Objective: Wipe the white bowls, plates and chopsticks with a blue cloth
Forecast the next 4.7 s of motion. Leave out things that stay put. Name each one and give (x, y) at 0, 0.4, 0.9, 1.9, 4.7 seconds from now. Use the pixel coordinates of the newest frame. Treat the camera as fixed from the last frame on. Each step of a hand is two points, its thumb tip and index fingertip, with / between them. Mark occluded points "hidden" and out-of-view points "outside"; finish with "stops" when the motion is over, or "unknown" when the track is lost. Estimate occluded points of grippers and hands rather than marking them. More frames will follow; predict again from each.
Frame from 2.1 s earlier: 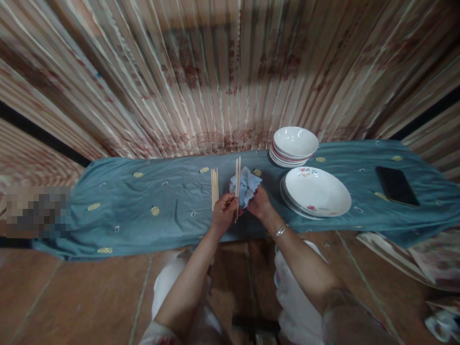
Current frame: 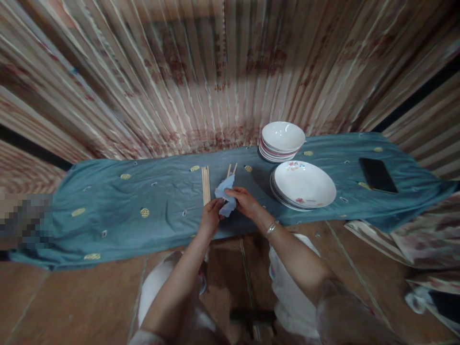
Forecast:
light blue cloth: (226, 196) (231, 191) (240, 181) (235, 185) (229, 194)
pair of wooden chopsticks: (226, 189) (231, 190) (235, 193) (231, 194) (229, 187)
right hand: (223, 191)/(224, 193) (229, 184)/(229, 186) (240, 173)/(240, 178) (234, 178)/(234, 182) (226, 186)/(230, 193)

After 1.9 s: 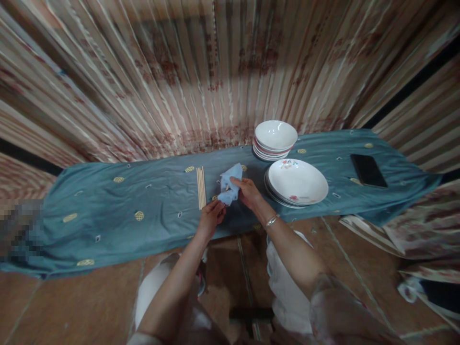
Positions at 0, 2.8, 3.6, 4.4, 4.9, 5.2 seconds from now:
light blue cloth: (230, 185) (223, 194) (231, 185) (226, 186) (224, 187) (232, 180)
right hand: (229, 178)/(229, 182) (221, 186)/(225, 193) (231, 177)/(235, 183) (227, 176)/(221, 185) (221, 186)/(221, 190) (230, 174)/(230, 177)

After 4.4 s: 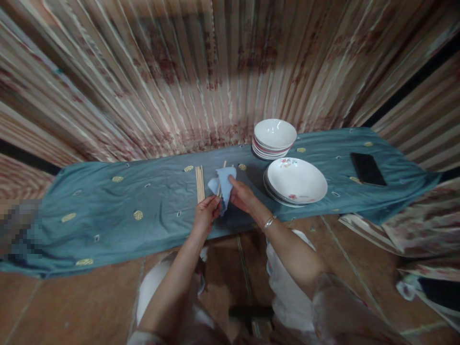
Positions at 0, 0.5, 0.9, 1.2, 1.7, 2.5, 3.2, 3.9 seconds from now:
light blue cloth: (224, 185) (223, 186) (231, 179) (229, 181) (217, 191) (219, 189) stops
left hand: (222, 197)/(220, 201) (223, 197)/(221, 201) (226, 201)/(225, 204) (223, 202)/(222, 205) (219, 200)/(214, 206) (220, 199)/(218, 206) (220, 197)/(219, 196) (195, 188)/(205, 190)
right hand: (226, 175)/(220, 185) (219, 185)/(220, 189) (229, 173)/(229, 176) (229, 171)/(227, 177) (212, 192)/(215, 196) (215, 189)/(217, 193) (221, 185)/(220, 190) (230, 189)/(222, 183)

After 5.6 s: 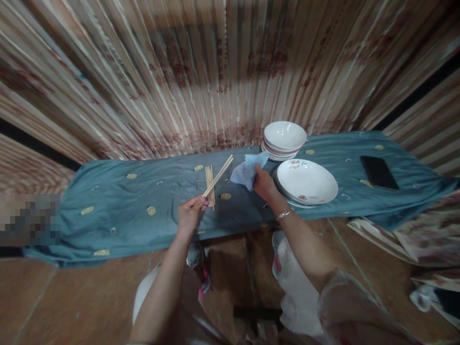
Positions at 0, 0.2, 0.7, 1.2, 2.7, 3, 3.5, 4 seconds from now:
light blue cloth: (248, 171) (235, 180) (236, 179) (230, 196) (231, 186) (231, 190) (223, 192) (222, 189)
pair of wooden chopsticks: (216, 179) (219, 178) (219, 173) (222, 174) (217, 169) (229, 173) stops
left hand: (207, 197)/(206, 197) (213, 198)/(212, 199) (214, 196)/(214, 196) (217, 197)/(216, 196) (213, 191)/(212, 190) (224, 195)/(221, 194) (225, 198)/(223, 201) (224, 198)/(222, 202)
right hand: (253, 164)/(243, 167) (247, 166)/(238, 175) (244, 180)/(246, 180) (231, 186)/(229, 191) (237, 185)/(237, 189) (234, 182)/(235, 187) (226, 193)/(226, 190) (227, 188)/(227, 187)

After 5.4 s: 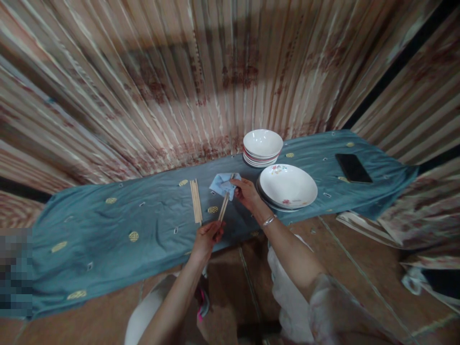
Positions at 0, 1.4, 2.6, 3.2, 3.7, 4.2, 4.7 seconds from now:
light blue cloth: (224, 185) (222, 184) (209, 196) (208, 197) (209, 199) (211, 198) (223, 188)
pair of wooden chopsticks: (225, 202) (221, 204) (211, 188) (213, 187) (215, 188) (215, 188) (224, 194)
left hand: (223, 222)/(224, 224) (216, 224)/(219, 228) (212, 209)/(214, 213) (214, 209)/(212, 213) (212, 208)/(211, 212) (212, 207)/(213, 211) (221, 210)/(221, 215)
right hand: (228, 179)/(234, 182) (226, 180)/(232, 183) (220, 191)/(221, 193) (212, 198)/(214, 197) (210, 199)/(214, 201) (211, 198)/(215, 202) (223, 186)/(228, 188)

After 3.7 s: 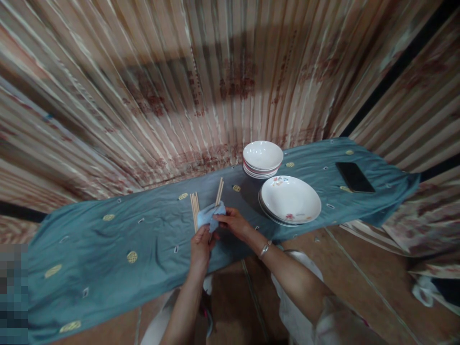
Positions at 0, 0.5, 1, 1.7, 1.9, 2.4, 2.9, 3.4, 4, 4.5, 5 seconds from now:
light blue cloth: (211, 216) (213, 215) (224, 203) (216, 213) (212, 219) (213, 217) (220, 208) (224, 197) (211, 221) (225, 201) (224, 198)
pair of wooden chopsticks: (216, 204) (217, 204) (226, 209) (220, 211) (217, 209) (218, 207) (222, 214) (221, 219) (215, 216) (220, 223) (218, 223)
left hand: (214, 226)/(213, 229) (214, 225)/(215, 228) (224, 228)/(223, 232) (217, 229)/(218, 236) (215, 229)/(217, 238) (215, 227)/(217, 234) (219, 229)/(222, 237) (216, 235)/(218, 244) (213, 231)/(217, 242) (216, 237)/(218, 247) (213, 239)/(216, 248)
right hand: (212, 216)/(216, 218) (213, 216)/(217, 218) (225, 202)/(230, 203) (217, 212)/(222, 212) (214, 218)/(218, 221) (215, 217)/(219, 218) (221, 206)/(226, 206) (227, 195)/(233, 197) (213, 218)/(218, 219) (227, 198)/(233, 200) (226, 197)/(231, 199)

